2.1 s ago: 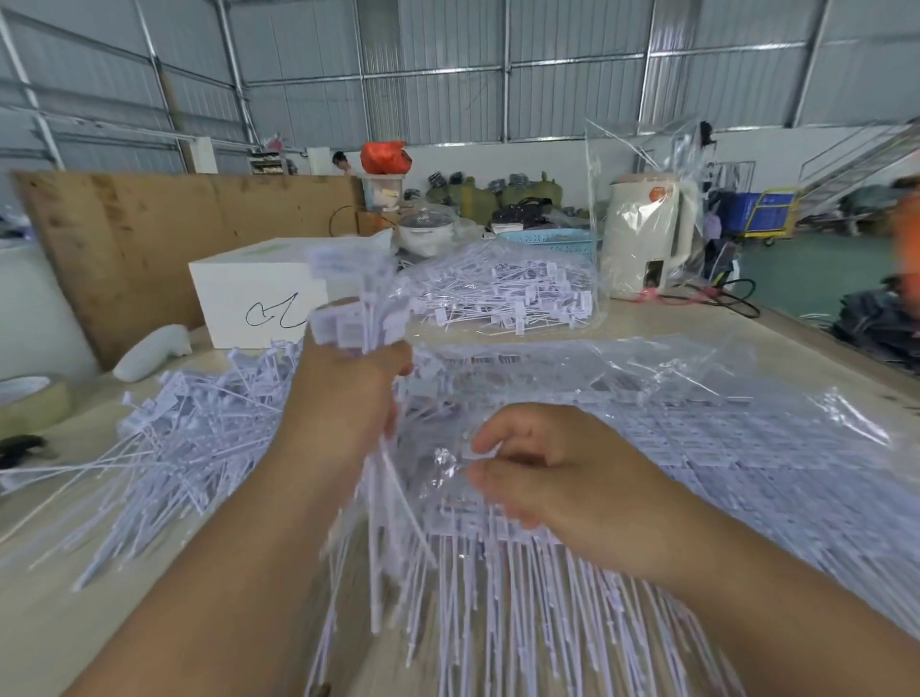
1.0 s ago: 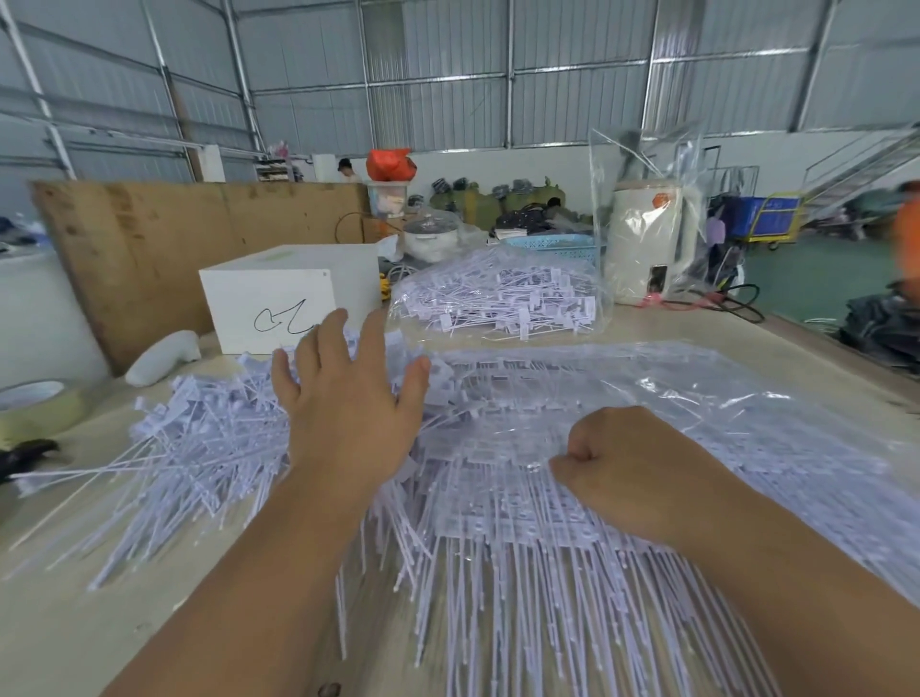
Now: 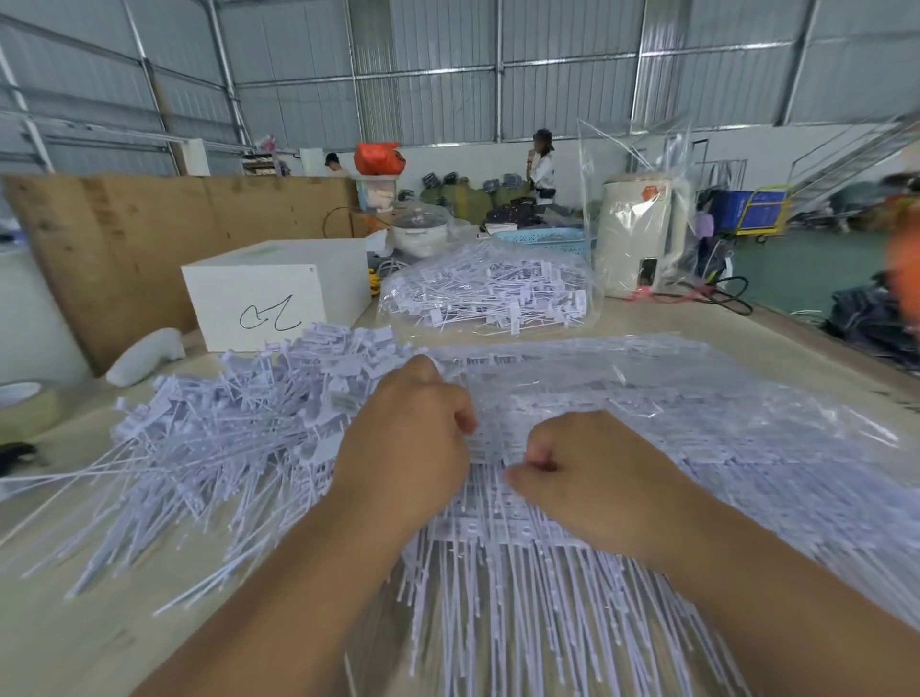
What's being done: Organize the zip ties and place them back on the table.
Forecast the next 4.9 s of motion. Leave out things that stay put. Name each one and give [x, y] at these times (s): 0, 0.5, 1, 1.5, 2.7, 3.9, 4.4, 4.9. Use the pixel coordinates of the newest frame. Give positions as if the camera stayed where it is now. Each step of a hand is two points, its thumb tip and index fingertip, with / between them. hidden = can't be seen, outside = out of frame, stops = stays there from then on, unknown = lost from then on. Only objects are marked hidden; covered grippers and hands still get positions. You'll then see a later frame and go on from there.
bunch of white tagged zip ties: hidden hidden hidden hidden [516, 419] [533, 417] [515, 380] [511, 386]
clear plastic bag: [647, 395] [657, 398] [639, 387] [629, 392] [718, 390] stops
left hand: [437, 417]/[474, 426] [454, 422]/[456, 368] [429, 406]/[442, 423] [489, 448]/[456, 462] [508, 421]/[499, 442] [512, 445]/[546, 370] [499, 364]/[497, 329] [494, 385]/[480, 344]
right hand: [507, 463]/[543, 487] [526, 409]/[552, 449] [536, 447]/[595, 464] [520, 462]/[593, 479] [548, 404]/[539, 417] [513, 386]/[507, 346] [544, 362]/[543, 388] [563, 361]/[585, 402]

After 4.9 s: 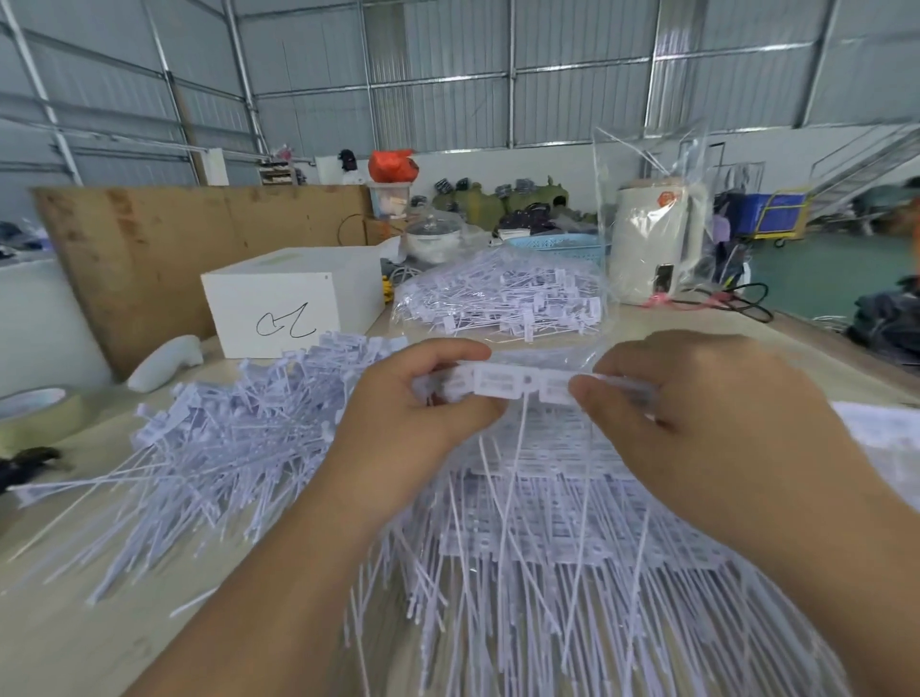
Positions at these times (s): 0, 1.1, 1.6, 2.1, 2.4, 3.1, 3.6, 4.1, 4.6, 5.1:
bunch of white tagged zip ties: [529, 400] [526, 438] [540, 431] [554, 413] [542, 438] [533, 445] [541, 433] [536, 472] [539, 449] [521, 438]
left hand: [511, 397]/[497, 356] [537, 405]/[533, 386] [526, 373]/[529, 411] [422, 311]/[465, 349] [540, 395]/[569, 411] [536, 388]/[557, 413] [511, 357]/[539, 378] [523, 388]/[539, 418] [519, 360]/[546, 404] [513, 372]/[522, 396]
right hand: [583, 375]/[605, 416] [537, 439]/[596, 466] [546, 414]/[591, 448] [607, 322]/[623, 378] [533, 398]/[586, 431] [545, 422]/[573, 471] [539, 358]/[554, 433] [524, 407]/[522, 357] [561, 405]/[536, 350] [538, 413]/[563, 455]

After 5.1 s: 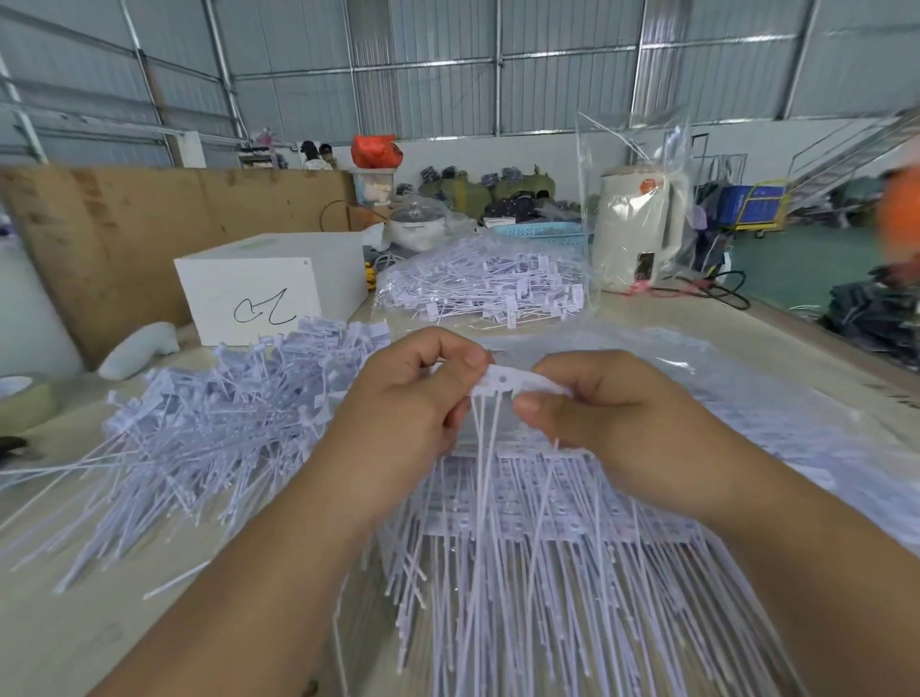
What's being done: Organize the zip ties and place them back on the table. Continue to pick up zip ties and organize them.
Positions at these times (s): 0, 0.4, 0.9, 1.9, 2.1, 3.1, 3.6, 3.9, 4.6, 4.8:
bunch of white tagged zip ties: [493, 417] [506, 412] [508, 466] [517, 430] [521, 434] [514, 398] [503, 391] [505, 395] [503, 432] [495, 436]
left hand: [486, 351]/[494, 374] [475, 348]/[497, 368] [520, 383]/[524, 413] [502, 358]/[526, 363] [509, 367]/[538, 375] [474, 340]/[477, 349] [466, 325]/[474, 334] [470, 344]/[478, 348] [507, 368]/[505, 378] [514, 372]/[506, 379]
right hand: [510, 392]/[535, 433] [561, 336]/[564, 372] [490, 424]/[484, 424] [526, 365]/[510, 338] [521, 384]/[506, 311] [533, 344]/[559, 390] [530, 332]/[570, 389] [546, 322]/[583, 385] [522, 398]/[504, 347] [506, 409]/[481, 392]

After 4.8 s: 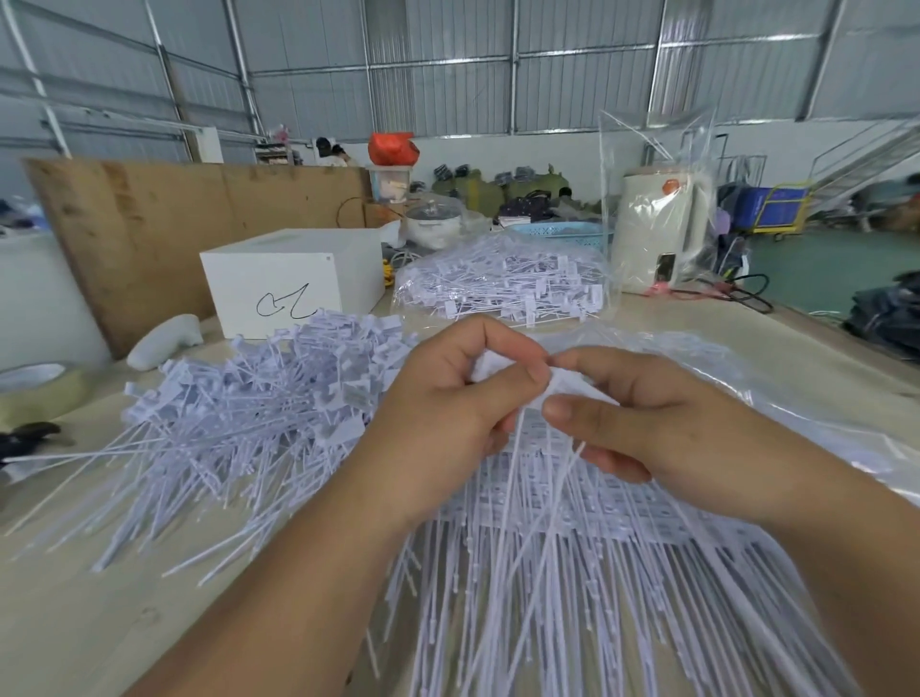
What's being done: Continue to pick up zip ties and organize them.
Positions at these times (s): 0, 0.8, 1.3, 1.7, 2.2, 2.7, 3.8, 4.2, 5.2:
bunch of white tagged zip ties: [535, 434] [518, 464] [529, 452] [528, 445] [496, 437] [504, 424] [504, 430] [511, 418] [506, 421]
left hand: [554, 371]/[549, 377] [588, 410]/[592, 406] [597, 398]/[592, 398] [556, 435]/[578, 423] [540, 377]/[535, 362] [538, 359]/[552, 349] [540, 388]/[544, 374] [538, 374]/[535, 362] [527, 346]/[518, 334]
right hand: [548, 407]/[518, 390] [509, 437]/[502, 389] [517, 472]/[559, 273] unknown

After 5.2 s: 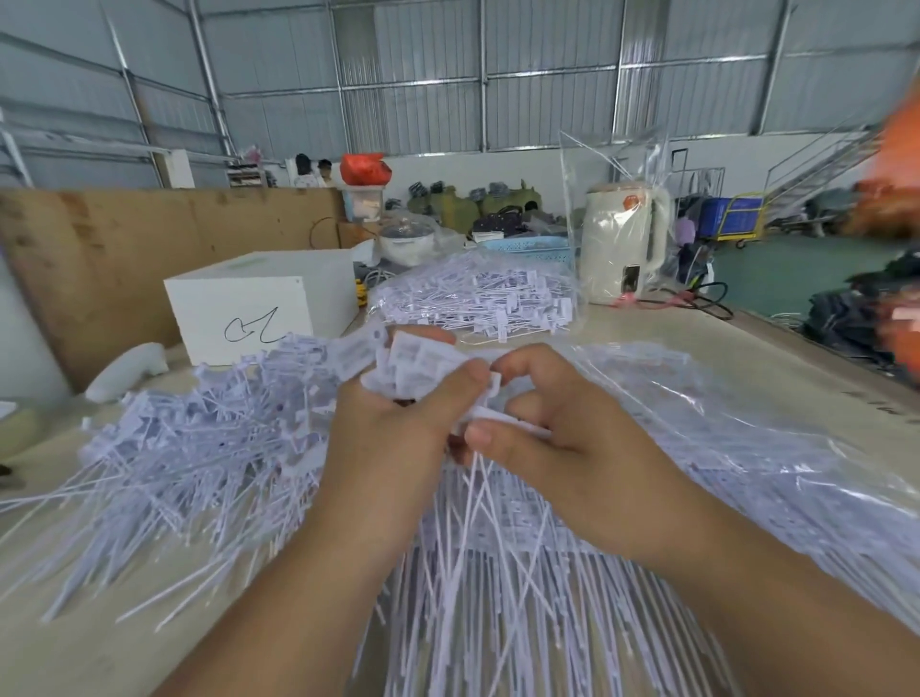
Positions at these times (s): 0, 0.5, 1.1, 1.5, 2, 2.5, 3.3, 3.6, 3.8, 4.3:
bunch of white tagged zip ties: [463, 443] [460, 431] [444, 432] [493, 455] [496, 453] [517, 462] [556, 402] [404, 360] [368, 443] [388, 447]
left hand: [481, 368]/[471, 357] [506, 382]/[487, 366] [451, 364]/[454, 364] [526, 418]/[526, 391] [533, 478]/[534, 381] [549, 487]/[502, 313] [592, 490]/[590, 475] [425, 366]/[420, 394] [359, 399]/[330, 392] [402, 428]/[413, 406]
right hand: [468, 424]/[486, 393] [481, 412]/[488, 381] [589, 310]/[586, 360] [513, 384]/[516, 375] [479, 416]/[462, 383] [477, 428]/[470, 377] [564, 329]/[570, 311] [522, 348]/[526, 349] [502, 445]/[507, 474] [503, 475]/[490, 447]

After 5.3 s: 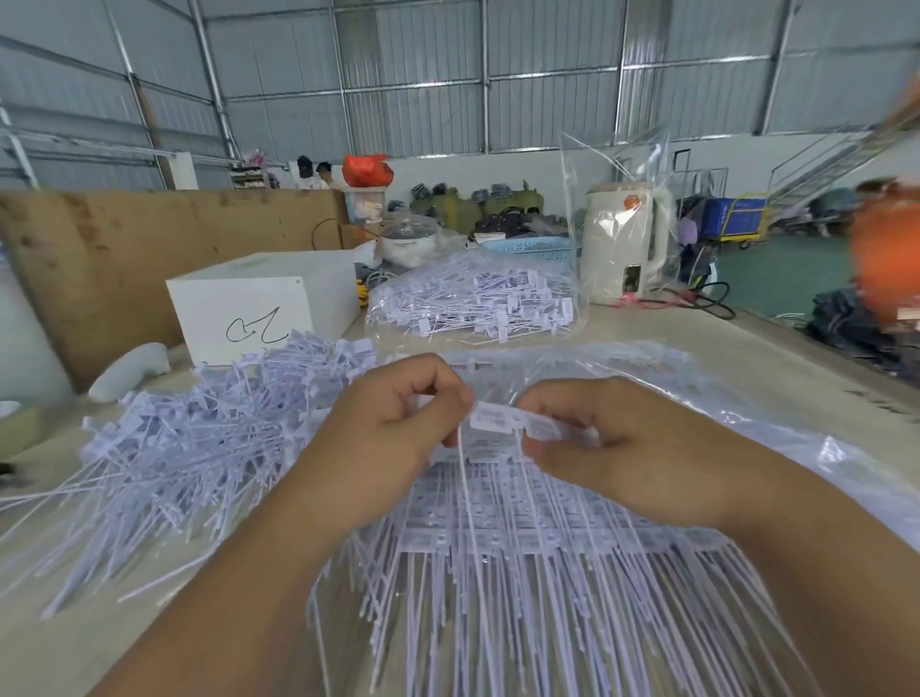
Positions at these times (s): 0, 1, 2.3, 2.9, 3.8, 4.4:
strip of white tagged zip ties: [503, 434] [544, 391] [534, 438] [506, 443] [515, 454] [501, 436]
left hand: [476, 385]/[465, 423] [453, 362]/[486, 395] [510, 376]/[534, 399] [497, 387]/[509, 407] [504, 377]/[532, 381] [520, 384]/[506, 378]
right hand: [518, 448]/[530, 454] [535, 357]/[563, 397] [500, 395]/[495, 349] [512, 422]/[558, 457] [502, 410]/[482, 347] [511, 417]/[536, 448]

